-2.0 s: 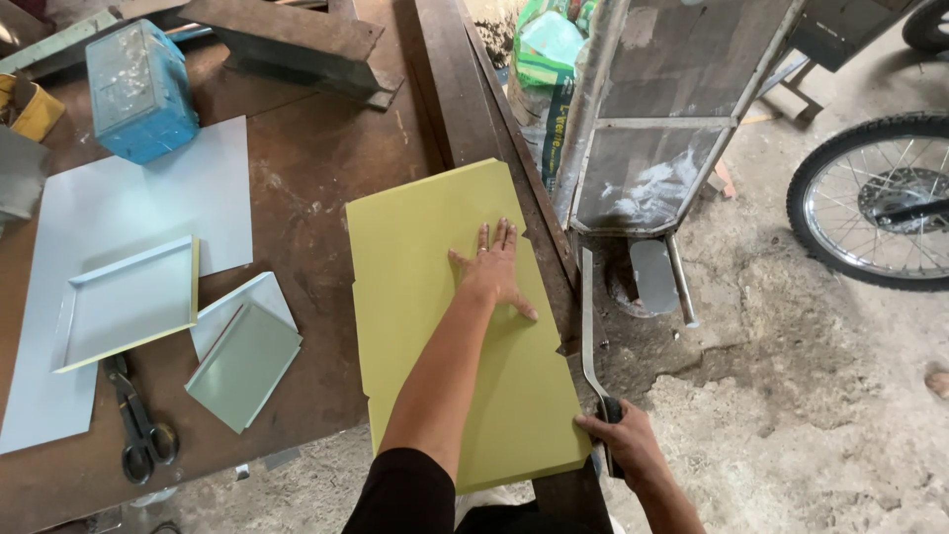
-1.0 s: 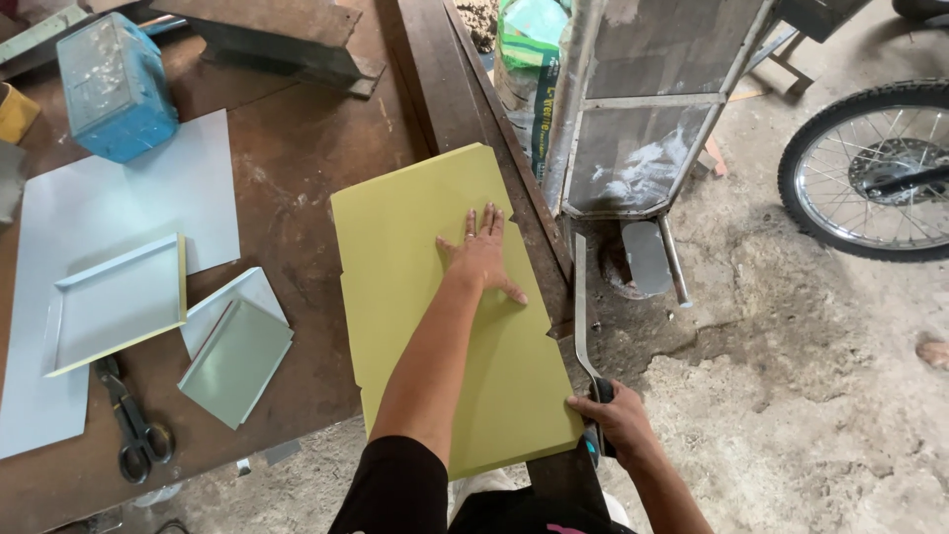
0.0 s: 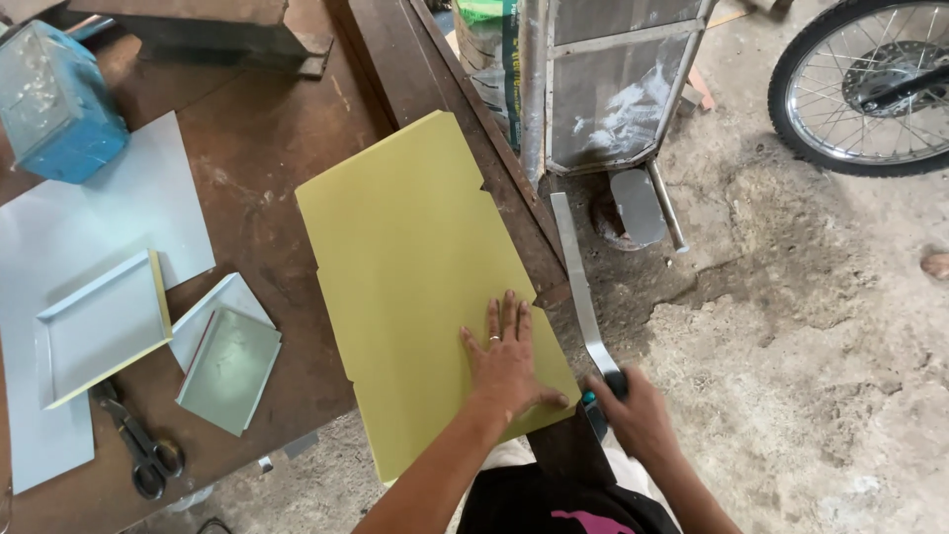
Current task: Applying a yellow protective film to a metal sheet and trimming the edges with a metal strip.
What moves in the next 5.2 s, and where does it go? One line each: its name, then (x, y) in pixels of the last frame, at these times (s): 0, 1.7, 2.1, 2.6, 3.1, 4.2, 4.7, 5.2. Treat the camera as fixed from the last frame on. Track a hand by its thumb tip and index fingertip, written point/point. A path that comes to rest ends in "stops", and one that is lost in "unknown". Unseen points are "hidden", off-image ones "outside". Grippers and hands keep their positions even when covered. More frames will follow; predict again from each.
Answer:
flat metal bar with black handle: (586, 309) (652, 428) (586, 341) (569, 328) (548, 269) (571, 302) (540, 317) (549, 312)
left hand: (568, 407)/(520, 298) (561, 400)/(516, 301) (560, 394)/(520, 295) (520, 313)/(481, 208) (519, 318)/(482, 211) stops
right hand: (589, 385)/(610, 393) (680, 503)/(683, 524) (596, 406)/(621, 439) (573, 395)/(603, 414) (578, 327)/(593, 353) (603, 330)/(615, 377) (572, 346)/(594, 381) (557, 365)/(582, 383)

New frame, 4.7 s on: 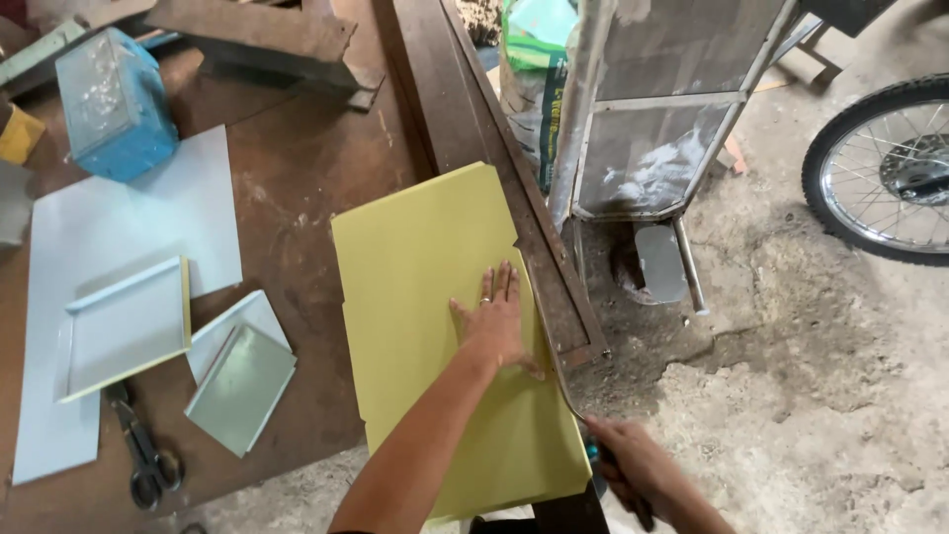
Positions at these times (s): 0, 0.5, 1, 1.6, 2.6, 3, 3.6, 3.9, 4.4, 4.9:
yellow and gray metal sheet: (454, 338) (452, 340) (445, 334) (441, 321) (439, 322) (440, 321) (440, 333) (439, 326) (440, 328) (448, 336)
flat metal bar with black handle: (562, 383) (571, 374) (574, 374) (527, 240) (524, 233) (542, 243) (537, 254) (537, 279) (559, 324) (581, 349)
left hand: (540, 384)/(512, 269) (539, 384)/(510, 270) (500, 277)/(480, 180) (499, 273)/(480, 175) (498, 273)/(477, 175) (501, 273)/(478, 175) (497, 275)/(478, 180) (498, 274)/(478, 177) (496, 270)/(481, 176) (500, 276)/(477, 178)
right hand: (593, 419)/(613, 460) (574, 433)/(598, 454) (577, 442)/(600, 445) (554, 275)/(554, 304) (545, 284)/(554, 309) (555, 294)/(557, 326) (560, 281)/(568, 317) (565, 303)/(576, 335) (558, 400)/(588, 393) (569, 425)/(592, 417)

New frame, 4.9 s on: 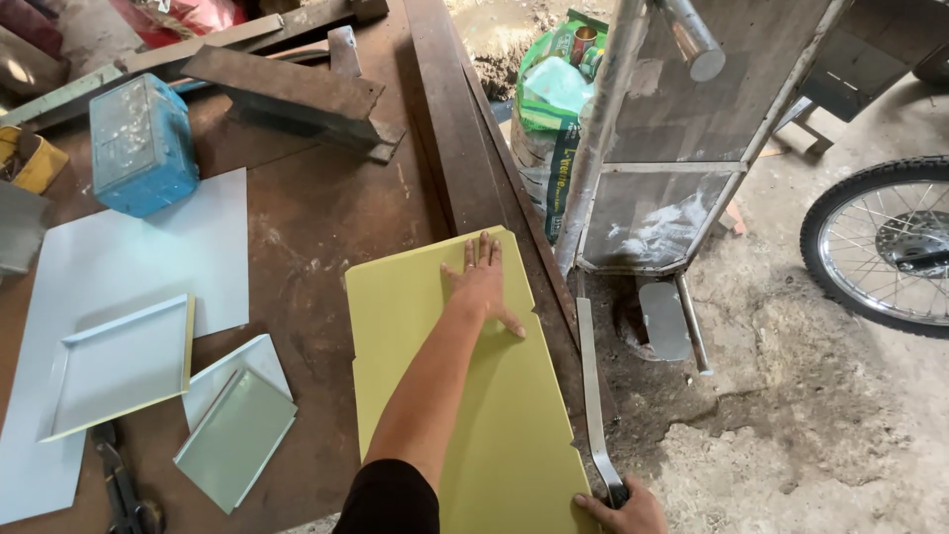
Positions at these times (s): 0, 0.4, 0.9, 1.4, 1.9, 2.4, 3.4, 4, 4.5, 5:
yellow and gray metal sheet: (460, 400) (460, 405) (463, 402) (461, 396) (463, 402) (462, 392) (475, 413) (473, 422) (475, 417) (473, 413)
flat metal bar with black handle: (593, 415) (590, 420) (583, 340) (555, 290) (591, 294) (534, 309) (620, 435) (608, 437) (632, 481) outside
left hand: (516, 341)/(494, 240) (515, 340)/(495, 243) (516, 340)/(496, 242) (517, 337)/(498, 237) (518, 338)/(499, 238) (517, 339)/(499, 240) (545, 390)/(524, 323) outside/(554, 455) stops
right hand: (581, 499)/(605, 489) (582, 500)/(598, 499) (587, 417)/(597, 437) (564, 356)/(568, 392) (585, 342)/(577, 375) (563, 345)/(569, 381) (601, 516)/(610, 523) (595, 525)/(602, 516) outside outside

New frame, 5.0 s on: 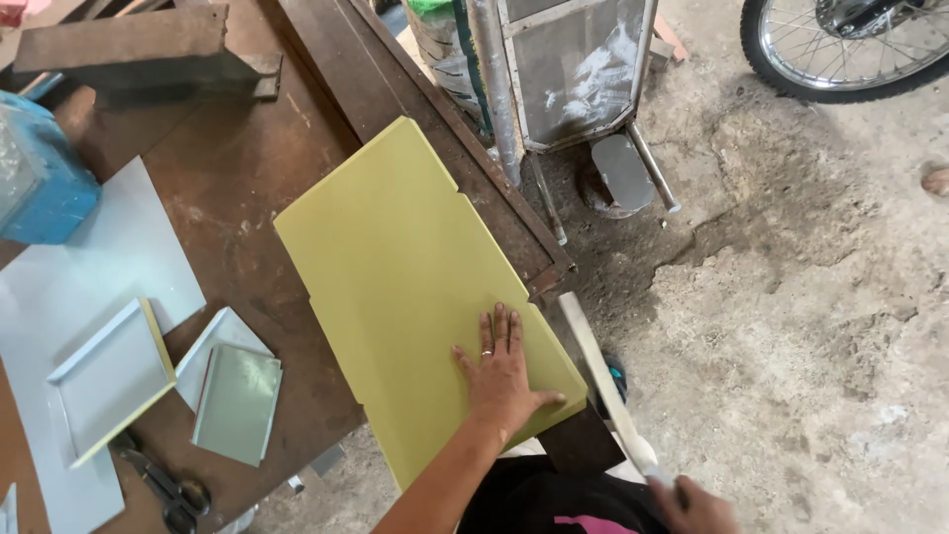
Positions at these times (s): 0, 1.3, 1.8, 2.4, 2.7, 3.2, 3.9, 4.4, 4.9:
yellow and gray metal sheet: (426, 304) (430, 316) (190, 308) (384, 277) (427, 282) (427, 290) (403, 291) stops
flat metal bar with black handle: (612, 400) hidden hidden (567, 378) (563, 390) (570, 392) (638, 348) (583, 372) (619, 364)
left hand: (562, 407)/(510, 315) (519, 460)/(505, 368) (138, 473)/(148, 459) (343, 423)/(362, 407) (402, 448)/(431, 446) (409, 386)/(403, 386) (399, 397)/(388, 397) stops

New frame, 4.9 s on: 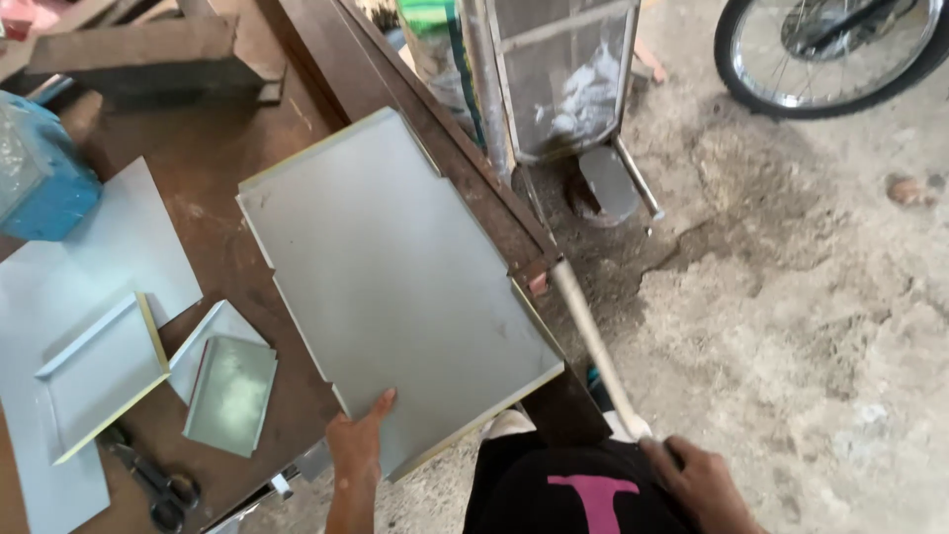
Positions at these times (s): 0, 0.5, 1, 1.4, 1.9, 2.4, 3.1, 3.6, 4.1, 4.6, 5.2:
yellow and gray metal sheet: (396, 288) (398, 297) (395, 298) (393, 305) (390, 295) (393, 309) (389, 295) (396, 299) (407, 298) stops
flat metal bar with black handle: (603, 363) (587, 388) (600, 350) (589, 369) (596, 362) (611, 406) (618, 412) (594, 370) (623, 396) (651, 331) (633, 427)
right hand: (651, 457)/(665, 469) (642, 454)/(664, 468) (641, 429)/(666, 449) (634, 432)/(663, 448) (647, 437)/(675, 452) (667, 465)/(699, 481) (676, 473)/(708, 489) (648, 435)/(677, 453) (668, 429)/(670, 459) (670, 416)/(686, 456) (672, 464)/(689, 500)

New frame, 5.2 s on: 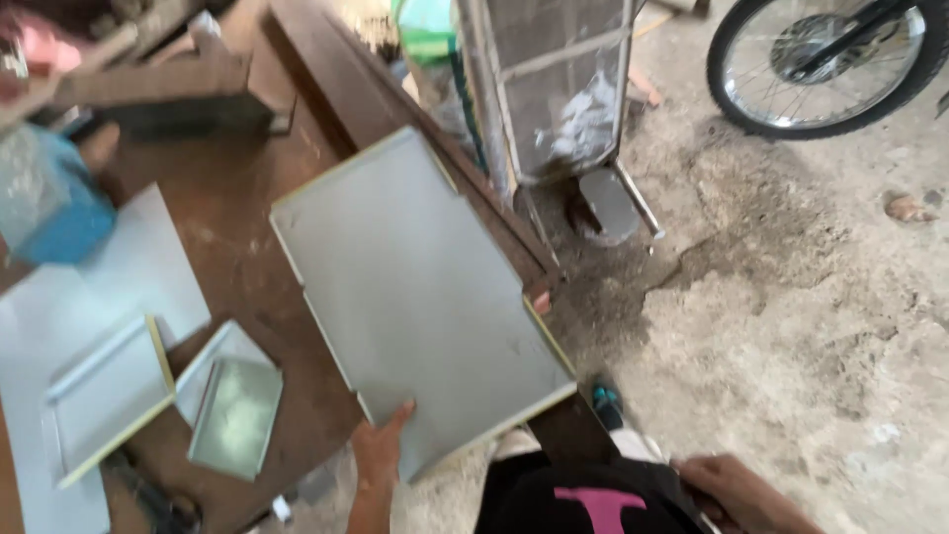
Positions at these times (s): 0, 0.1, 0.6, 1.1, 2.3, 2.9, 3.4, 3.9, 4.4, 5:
yellow and gray metal sheet: (417, 300) (421, 299) (420, 298) (426, 314) (360, 280) (470, 198) (563, 189) (550, 191) (528, 186) (520, 178)
flat metal bar with black handle: (641, 423) (669, 372) (648, 376) (597, 407) (619, 380) (609, 375) (614, 379) (607, 382) stops
left hand: (412, 403)/(402, 398) (412, 402)/(403, 398) (414, 404)/(405, 396) (416, 404)/(406, 399) (326, 356)/(309, 355) (417, 269)/(408, 274) (497, 237)/(495, 246) (485, 261)/(485, 265) (455, 237)/(462, 245) (464, 220)/(470, 228)
right hand: (681, 459)/(699, 494) (699, 444)/(717, 484) (677, 448)/(697, 487) (654, 457)/(666, 489) (684, 448)/(707, 450) (676, 438)/(691, 421) (675, 441)/(685, 420) (659, 439)/(667, 417) stops

